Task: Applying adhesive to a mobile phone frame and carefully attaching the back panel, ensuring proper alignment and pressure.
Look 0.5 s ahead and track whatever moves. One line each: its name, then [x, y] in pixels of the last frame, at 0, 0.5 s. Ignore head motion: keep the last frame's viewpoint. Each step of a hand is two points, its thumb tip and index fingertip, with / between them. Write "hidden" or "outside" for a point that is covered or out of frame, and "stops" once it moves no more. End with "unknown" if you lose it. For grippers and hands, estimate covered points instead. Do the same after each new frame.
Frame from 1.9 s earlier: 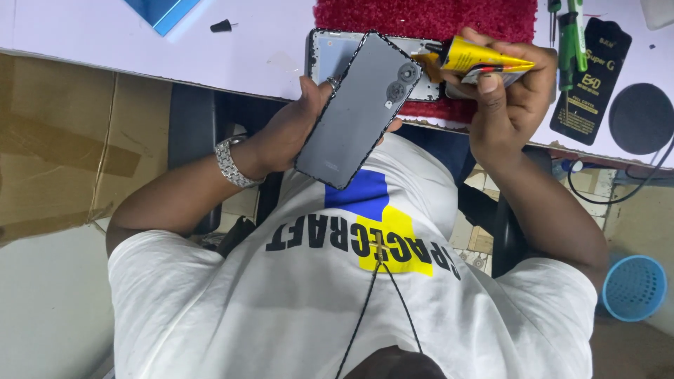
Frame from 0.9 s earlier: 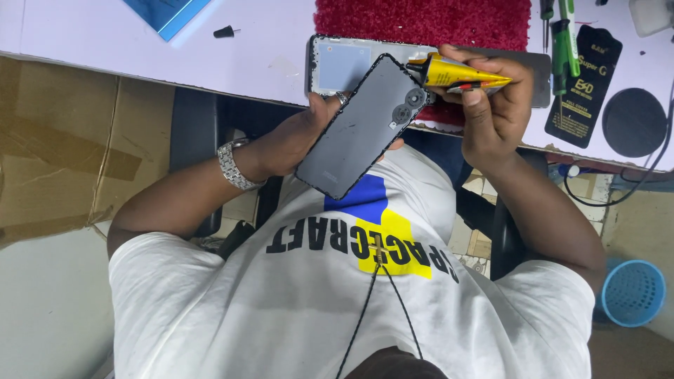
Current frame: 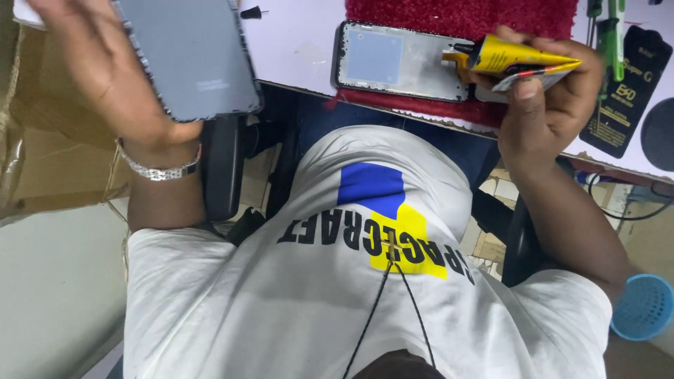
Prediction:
yellow glue tube: [516, 60] [413, 63]
right hand: [526, 84]/[543, 49] [427, 65]/[439, 34]

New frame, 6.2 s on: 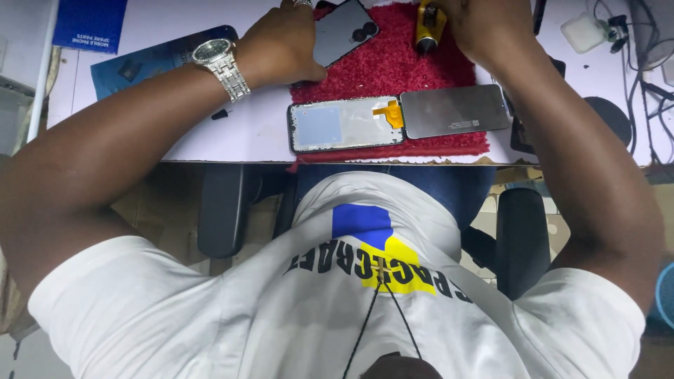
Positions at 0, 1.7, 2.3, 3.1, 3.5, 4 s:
grey phone back panel: [335, 35] [358, 50] stops
right hand: outside [429, 214]/[427, 166] [460, 245]/[437, 206] outside [483, 211]/[484, 190] [443, 30]/[455, 13]

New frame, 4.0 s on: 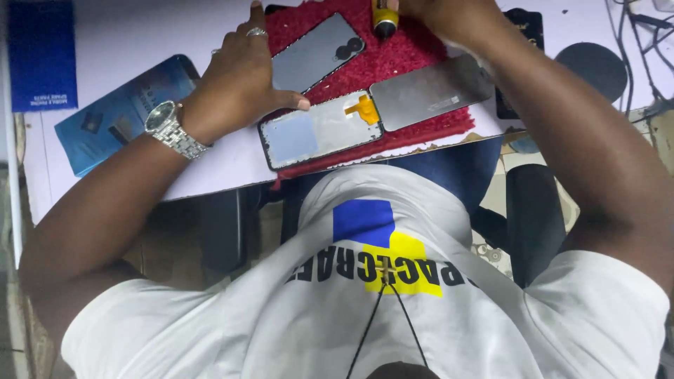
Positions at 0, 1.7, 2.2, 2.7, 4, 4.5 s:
small white cardboard box: hidden hidden hidden [441, 51] [337, 49] [272, 5]
left hand: [310, 111]/[262, 31] [499, 350]/outside [457, 269]/[553, 233] [357, 107]/[359, 50] [317, 60]/outside [244, 19]/outside

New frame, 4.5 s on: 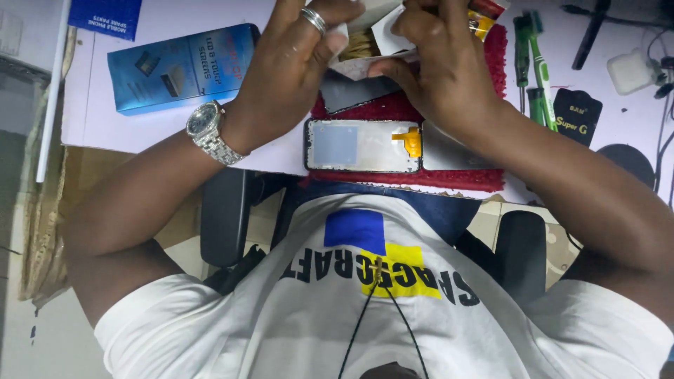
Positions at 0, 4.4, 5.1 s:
small white cardboard box: [371, 40] [325, 32] hidden
left hand: [343, 51]/[348, 12] [314, 55]/[294, 39] unknown

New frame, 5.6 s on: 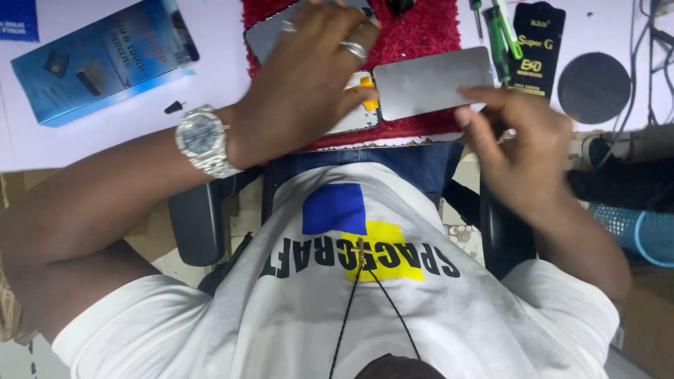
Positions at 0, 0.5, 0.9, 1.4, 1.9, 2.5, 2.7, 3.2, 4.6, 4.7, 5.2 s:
phone display screen: [434, 83] [460, 75] [462, 75] [483, 36] [404, 38] [324, 65] [313, 79] [315, 104] [310, 111] stops
left hand: [377, 89]/[381, 17] [437, 115]/[453, 27] [442, 109]/[446, 47] [444, 82]/[427, 33] [393, 90]/[366, 24] [284, 143]/[196, 50] [258, 142]/[171, 73] [227, 114]/[171, 69] [245, 110]/[195, 68] [245, 110]/[197, 69] [257, 126]/[210, 80]
right hand: [459, 112]/[464, 102] [394, 184]/[399, 162] [395, 181]/[401, 152] [431, 109]/[463, 77] [377, 105]/[401, 18] [352, 111]/[349, 15] [352, 118]/[335, 24] [351, 136]/[323, 56] [355, 137]/[326, 67] stops

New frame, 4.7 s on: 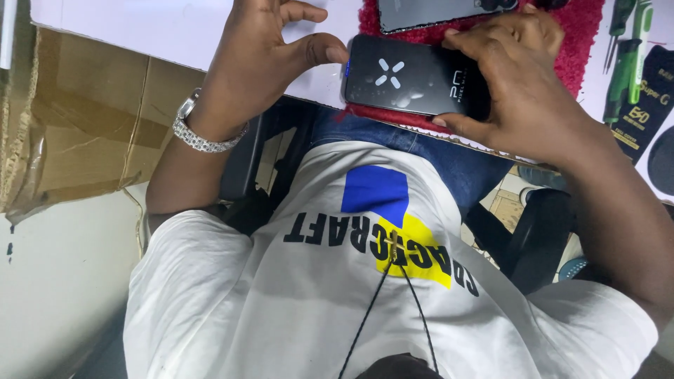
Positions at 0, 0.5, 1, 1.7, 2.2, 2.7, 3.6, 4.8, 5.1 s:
phone display screen: [417, 78] [417, 78] [418, 78] [419, 76] [421, 106] [424, 104] [417, 106] [408, 121] [416, 107]
phone body frame: [417, 84] [417, 84] [426, 77] [461, 84] [489, 104] [553, 103] [539, 110] [507, 123] [519, 113]
left hand: [350, 52]/outside [358, 74]/[328, 3] [362, 76]/[336, 65] [368, 79]/[359, 12] [382, 109]/[357, 56] [372, 101]/[349, 52] [371, 107]/[342, 60] [373, 124]/[337, 77] [376, 110]/[344, 65]
right hand: [441, 123]/[448, 36] [438, 125]/[445, 41] [441, 135]/[463, 24] [450, 127]/[533, 19] [451, 147]/[576, 88] [463, 181]/[549, 74] [493, 151]/[506, 94] [478, 139]/[464, 132] [486, 116]/[470, 117]

